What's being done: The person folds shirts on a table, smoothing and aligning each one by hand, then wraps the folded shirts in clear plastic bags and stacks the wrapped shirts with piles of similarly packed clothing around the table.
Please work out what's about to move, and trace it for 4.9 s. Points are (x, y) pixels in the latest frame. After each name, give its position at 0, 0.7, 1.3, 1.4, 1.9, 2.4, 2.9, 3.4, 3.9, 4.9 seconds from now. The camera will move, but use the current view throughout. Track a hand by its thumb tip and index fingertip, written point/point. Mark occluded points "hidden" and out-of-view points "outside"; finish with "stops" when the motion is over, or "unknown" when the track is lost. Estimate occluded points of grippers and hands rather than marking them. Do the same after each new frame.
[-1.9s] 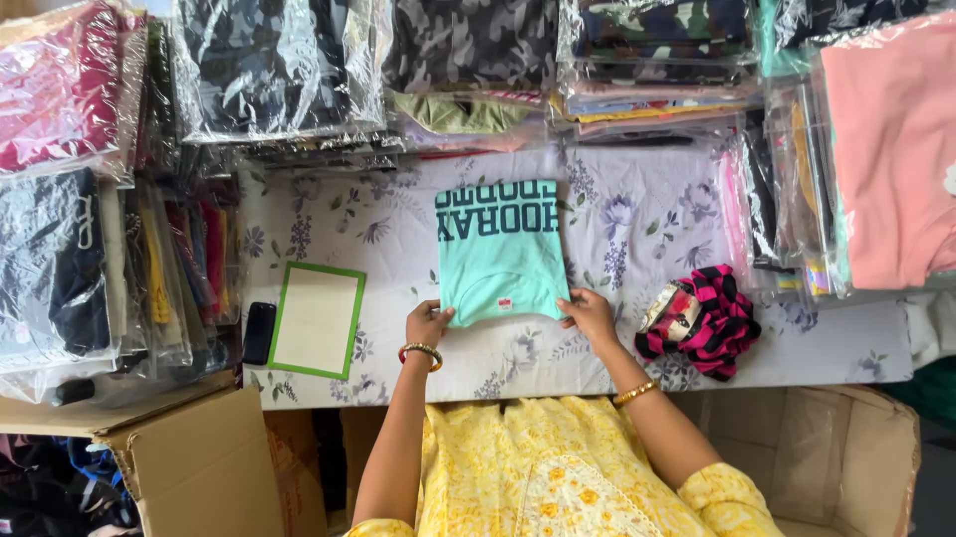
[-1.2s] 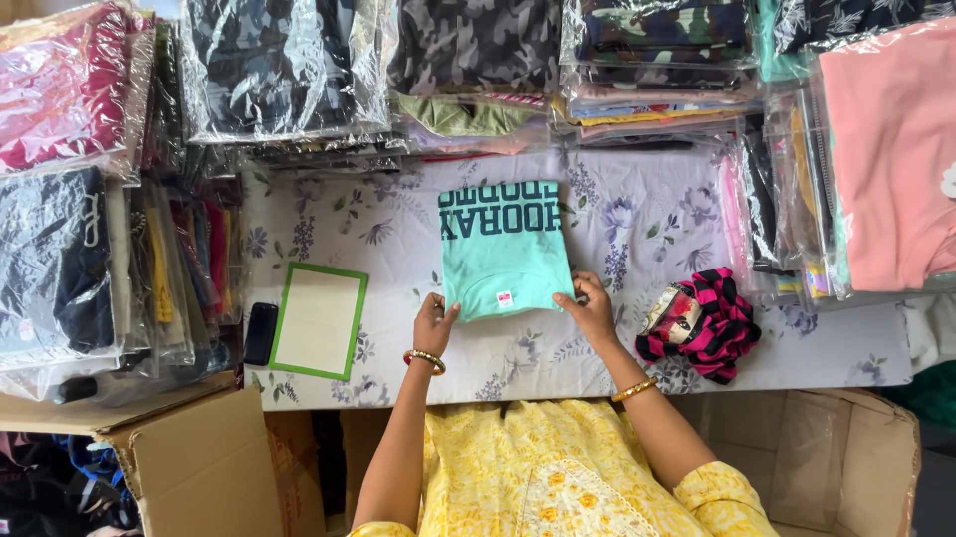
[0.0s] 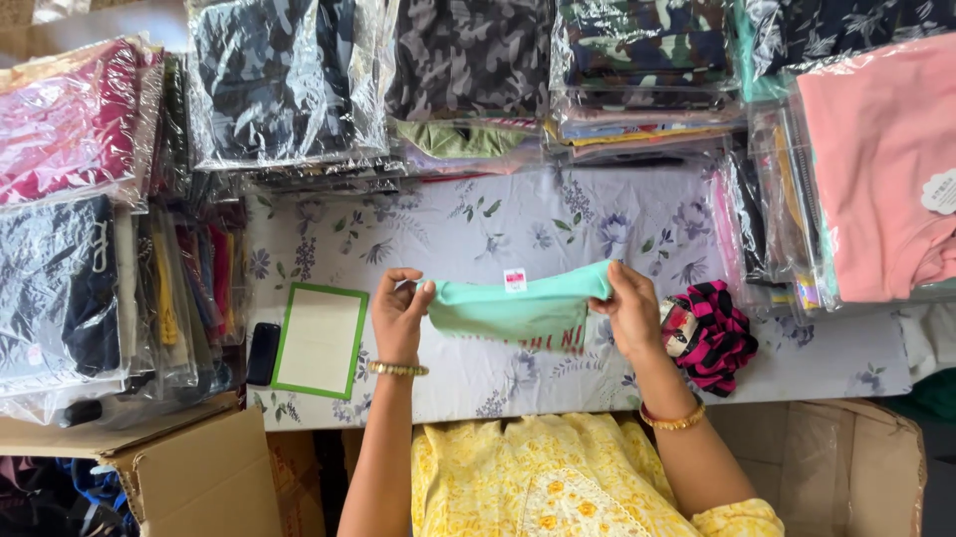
mint green printed T-shirt: (515, 310) (508, 266) (514, 274) (514, 274) (514, 276) (513, 277) (512, 272) (509, 261) (509, 261) (520, 264)
left hand: (431, 284)/(419, 276) (461, 333)/(446, 323) (451, 295)/(445, 284) (452, 252)/(442, 243) (459, 233)/(443, 220) (452, 230)/(439, 220) (455, 230)/(440, 212) (504, 250)/(499, 218) (503, 252)/(488, 214) (460, 317)/(451, 306)
right hand: (615, 265)/(599, 278) (565, 319)/(563, 319) (580, 278)/(583, 272) (573, 246)/(578, 239) (552, 216)/(563, 205) (560, 220)/(568, 204) (553, 223)/(563, 202) (508, 253)/(509, 218) (516, 245)/(527, 204) (579, 311)/(587, 299)

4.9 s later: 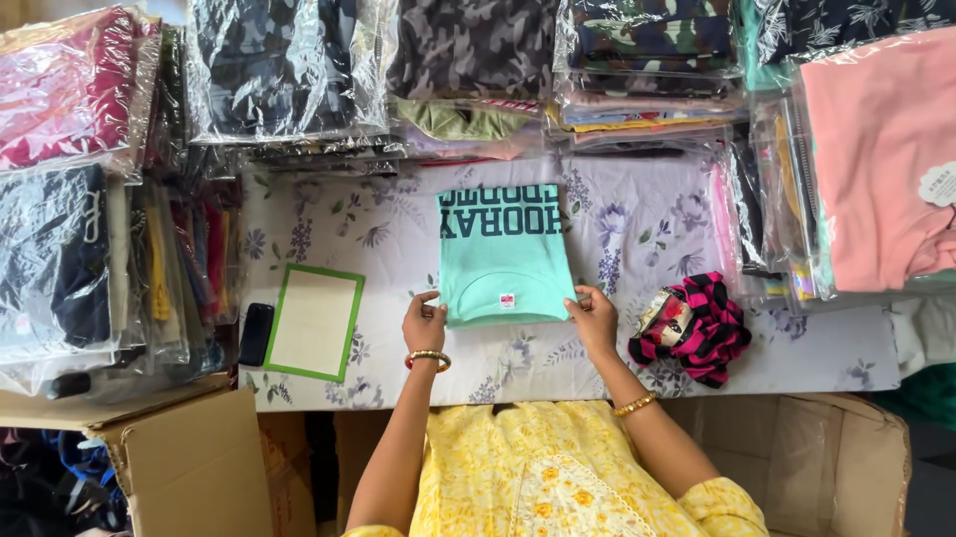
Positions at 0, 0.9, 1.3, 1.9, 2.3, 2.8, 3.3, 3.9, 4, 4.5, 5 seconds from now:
mint green printed T-shirt: (505, 254) (505, 259) (505, 259) (505, 259) (505, 259) (505, 259) (505, 259) (505, 259) (505, 259) (506, 263) (556, 272)
clear plastic bag: hidden hidden hidden (735, 432) (721, 403) (528, 392) (508, 339) (461, 296) (452, 283) (433, 254) (442, 262)
left hand: (445, 307)/(436, 296) (462, 334)/(464, 318) (475, 321)/(478, 309) (472, 328)/(476, 314) (469, 337)/(472, 325) (406, 309)/(427, 294) (454, 310)/(450, 307) (421, 254)/(424, 246) (406, 250)/(400, 241) (466, 311)/(443, 271) (456, 318)/(439, 274)
right hand: (564, 302)/(572, 291) (684, 429)/(697, 422) (648, 436)/(698, 426) (697, 418)/(705, 424) (706, 374)/(735, 369) (507, 388)/(485, 375) (518, 371)/(496, 376) (502, 369)/(477, 342) (491, 362)/(476, 336) (545, 294)/(571, 275) (608, 301)/(616, 286)

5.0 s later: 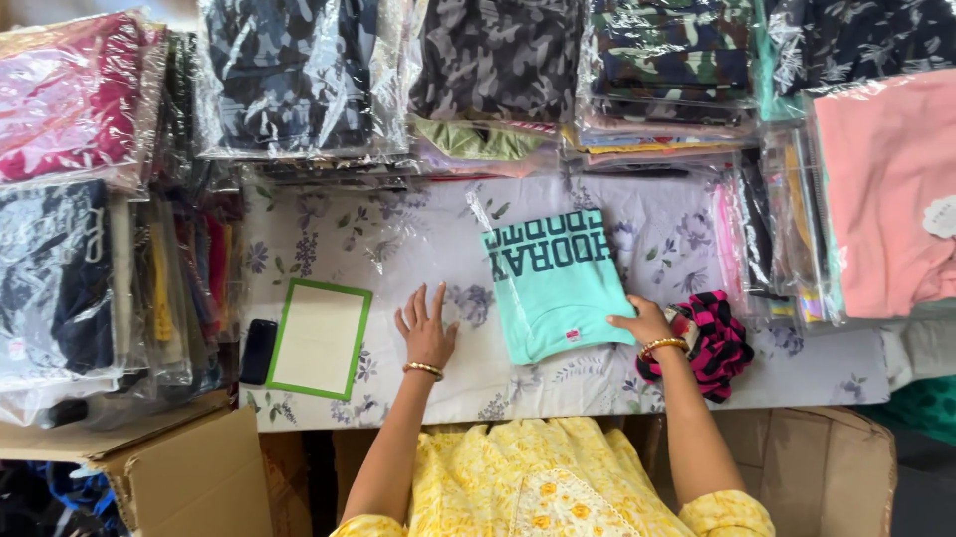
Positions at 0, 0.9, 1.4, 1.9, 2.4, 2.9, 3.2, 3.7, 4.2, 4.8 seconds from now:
mint green printed T-shirt: (557, 286) (585, 291) (595, 291) (578, 281) (565, 300) (546, 304) (546, 305) (521, 368) (522, 330) (498, 304)
clear plastic bag: (433, 265) (433, 265) (433, 265) (461, 294) (452, 288) (446, 286) (440, 284) (422, 282) (448, 286) (484, 300)
left hand: (458, 331)/(443, 286) (573, 338)/(541, 314) (554, 343)/(562, 323) (479, 353)/(477, 351) (484, 347)/(482, 341) (482, 348)/(479, 329) (472, 328)/(469, 327) (455, 316)/(468, 298) (467, 335)/(489, 305) (508, 356)/(540, 311)
right hand: (609, 317)/(616, 302) (622, 315)/(631, 287) (607, 323)/(610, 287) (606, 313)/(600, 274) (594, 333)/(588, 292) (585, 339)/(576, 299) (582, 339)/(572, 298) (564, 389)/(530, 365) (550, 361)/(536, 327) (537, 338)/(526, 316)

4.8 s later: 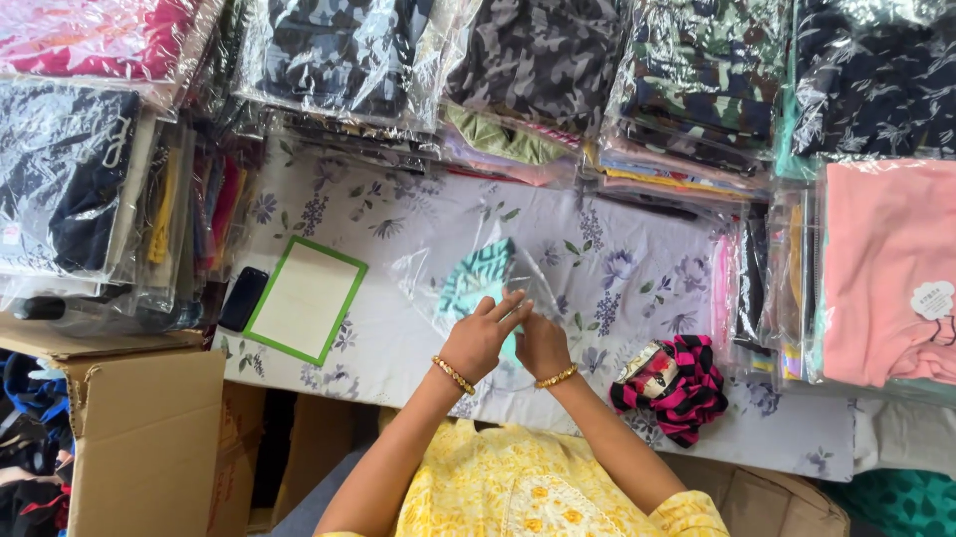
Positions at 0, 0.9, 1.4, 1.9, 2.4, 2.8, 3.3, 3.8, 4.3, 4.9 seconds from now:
mint green printed T-shirt: (488, 295) (493, 286) (494, 288) (490, 279) (487, 271) (490, 268) (491, 280) (474, 276) (477, 283) (490, 285)
clear plastic bag: (475, 283) (490, 283) (486, 276) (475, 274) (474, 273) (477, 276) (480, 282) (458, 272) (455, 265) (476, 278)
left hand: (487, 344)/(527, 306) (520, 364)/(546, 336) (504, 378)/(525, 363) (499, 379)/(519, 359) (488, 383)/(509, 364) (484, 385)/(501, 362) (471, 365)/(480, 342) (477, 288)/(458, 251) (469, 291)/(449, 252) (423, 321)/(397, 286)
right hand: (520, 336)/(513, 313) (508, 334)/(505, 304) (481, 333)/(490, 291) (480, 339)/(475, 295) (473, 328)/(469, 282) (473, 316)/(473, 273) (522, 351)/(519, 321) (502, 307)/(502, 268) (505, 291)/(511, 260) (545, 350)/(560, 324)

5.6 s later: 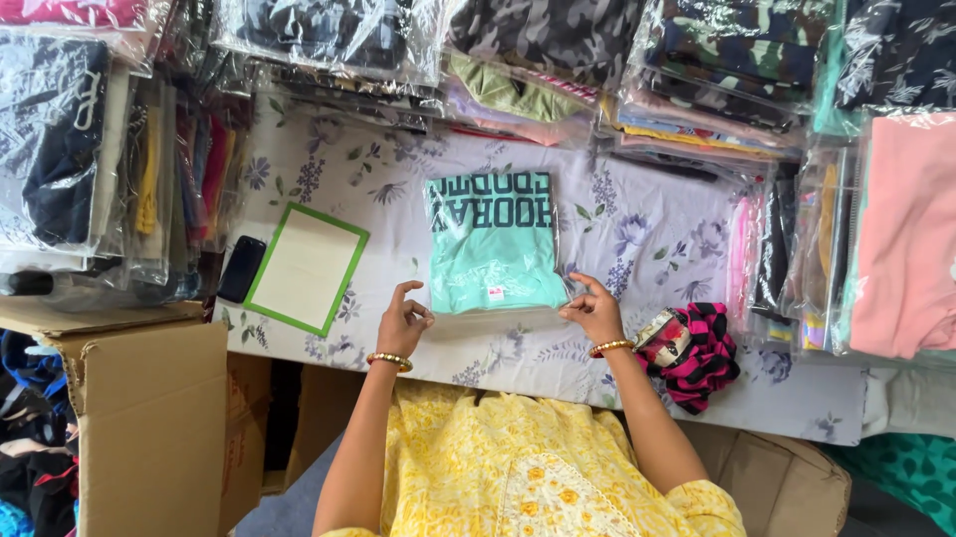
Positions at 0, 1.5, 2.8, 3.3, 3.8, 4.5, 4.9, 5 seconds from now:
mint green printed T-shirt: (494, 243) (497, 238) outside outside stops
clear plastic bag: (494, 249) (497, 240) outside outside stops
pink and black striped shirt: (687, 354) (687, 354) (687, 354) (687, 354) (687, 354) (687, 354) (706, 328) (712, 336)
left hand: (431, 325)/(421, 287) (447, 287)/(428, 265) (854, 317)/(855, 256) (531, 288)/(536, 255) (33, 370)/(14, 368) (49, 333)/(40, 337) unknown
right hand: (561, 312)/(570, 274) (548, 289)/(550, 277) outside (831, 312)/(863, 295) (514, 340)/(512, 294) (554, 314)/(560, 294) (661, 321)/(673, 318) (675, 323)/(684, 318)

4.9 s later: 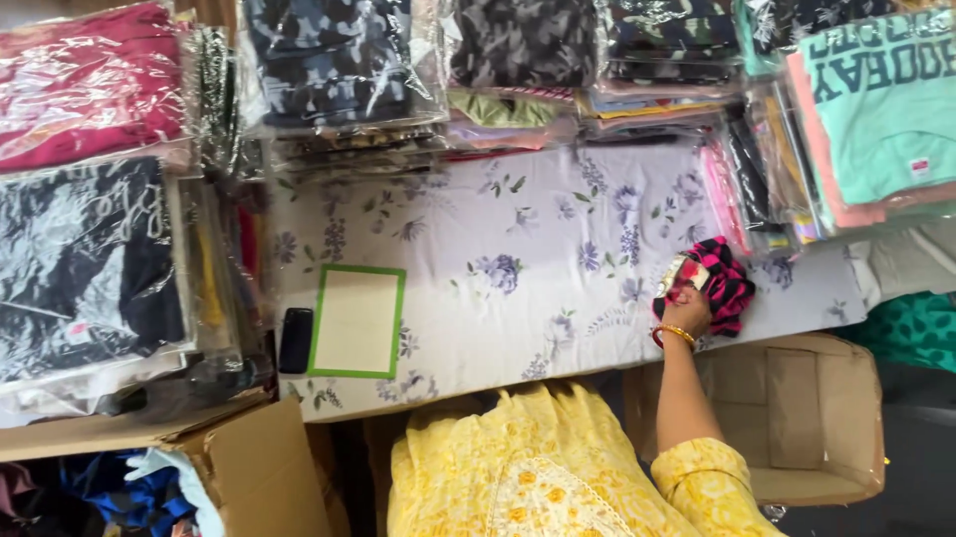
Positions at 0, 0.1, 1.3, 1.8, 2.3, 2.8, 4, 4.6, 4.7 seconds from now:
pink and black striped shirt: (707, 289) (714, 294) (678, 276) (660, 273) (643, 278) (576, 231) (559, 260) stops
right hand: (666, 297)/(675, 291) (679, 294)/(684, 287) (684, 280)/(688, 256) (690, 276)/(694, 262) (722, 268)/(730, 257) (635, 252)/(636, 238) (646, 298)/(651, 292) (638, 294)/(652, 291) (648, 291)/(656, 291)

